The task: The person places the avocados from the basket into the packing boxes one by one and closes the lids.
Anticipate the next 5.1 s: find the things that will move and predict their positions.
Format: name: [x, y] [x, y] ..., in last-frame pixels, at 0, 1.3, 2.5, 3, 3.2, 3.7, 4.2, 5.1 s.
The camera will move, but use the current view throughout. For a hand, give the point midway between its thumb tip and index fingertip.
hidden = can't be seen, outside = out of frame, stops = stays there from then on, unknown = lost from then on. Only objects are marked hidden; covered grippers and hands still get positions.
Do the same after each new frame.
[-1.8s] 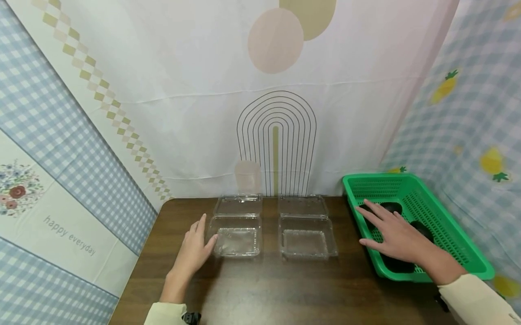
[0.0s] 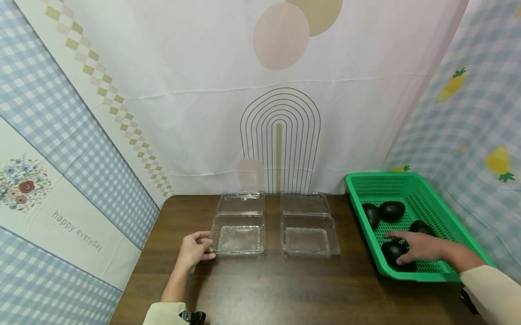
dark green avocado: [397, 254] [397, 255] [389, 219] [375, 213] [368, 211] [348, 202] [322, 202] [282, 212]
right hand: [391, 247] [388, 254] [380, 217] [367, 209] [361, 206] [341, 198] [317, 197] [280, 206]

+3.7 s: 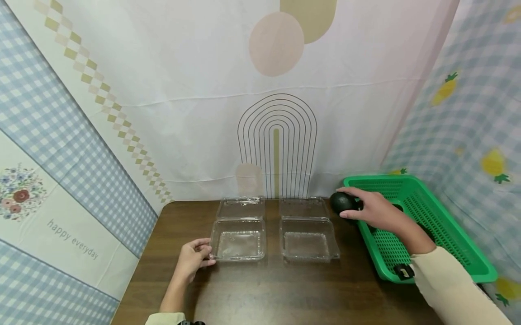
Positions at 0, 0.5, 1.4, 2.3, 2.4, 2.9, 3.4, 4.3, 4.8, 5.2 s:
dark green avocado: [346, 205] [320, 206] [281, 216] [244, 229] [242, 231] [235, 233] [233, 237] [230, 242] stops
right hand: [340, 202] [315, 201] [278, 210] [242, 222] [240, 225] [233, 228] [230, 233] stops

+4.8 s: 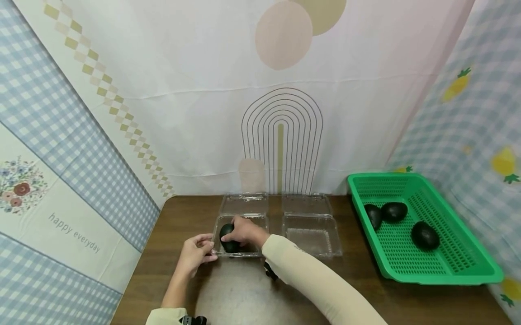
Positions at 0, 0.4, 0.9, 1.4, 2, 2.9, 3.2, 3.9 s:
right hand: [229, 233] [231, 232] [235, 218] [250, 210] [279, 208] [327, 207] [342, 208] [380, 215]

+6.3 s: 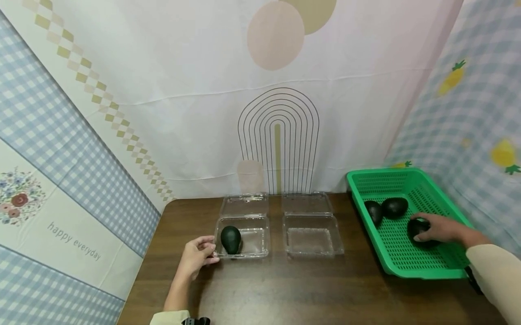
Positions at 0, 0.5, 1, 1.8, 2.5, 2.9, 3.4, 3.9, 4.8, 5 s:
dark green avocado: [421, 231] [417, 226] [415, 224] [385, 209] [344, 210] [320, 213] [294, 214] [272, 223] [253, 230] [250, 231]
right hand: [413, 227] [411, 221] [408, 219] [382, 203] [342, 203] [317, 206] [291, 208] [268, 217] [248, 228] [245, 229]

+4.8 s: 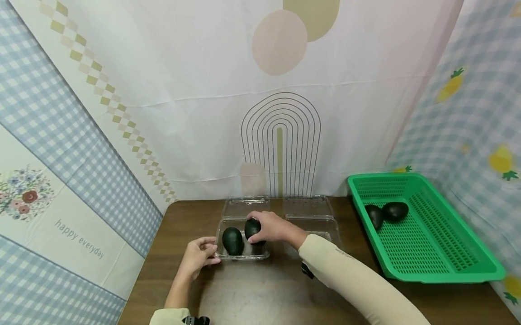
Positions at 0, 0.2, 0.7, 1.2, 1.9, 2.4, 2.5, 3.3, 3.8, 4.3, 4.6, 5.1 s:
right hand: [249, 229] [246, 230] [244, 234] [244, 237] [244, 235] [247, 226] [248, 222] [267, 199] [269, 196] [267, 194] [267, 201] [270, 207]

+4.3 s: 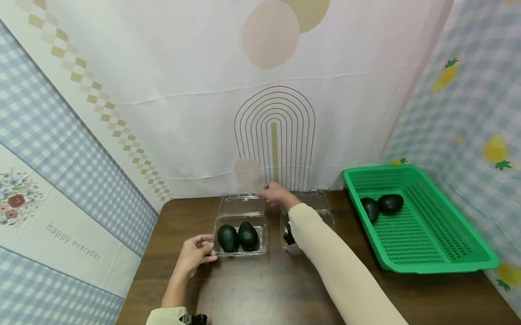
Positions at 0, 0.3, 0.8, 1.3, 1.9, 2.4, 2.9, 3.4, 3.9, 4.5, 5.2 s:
left hand: [216, 241] [215, 241] [215, 241] [216, 241] [216, 241] [216, 240] [216, 241] [216, 240] [216, 240] [203, 222] [211, 225]
right hand: [263, 190] [263, 198] [266, 203] [266, 206] [264, 198] [263, 196] [260, 191] [256, 187] [256, 195] [255, 209] [257, 226]

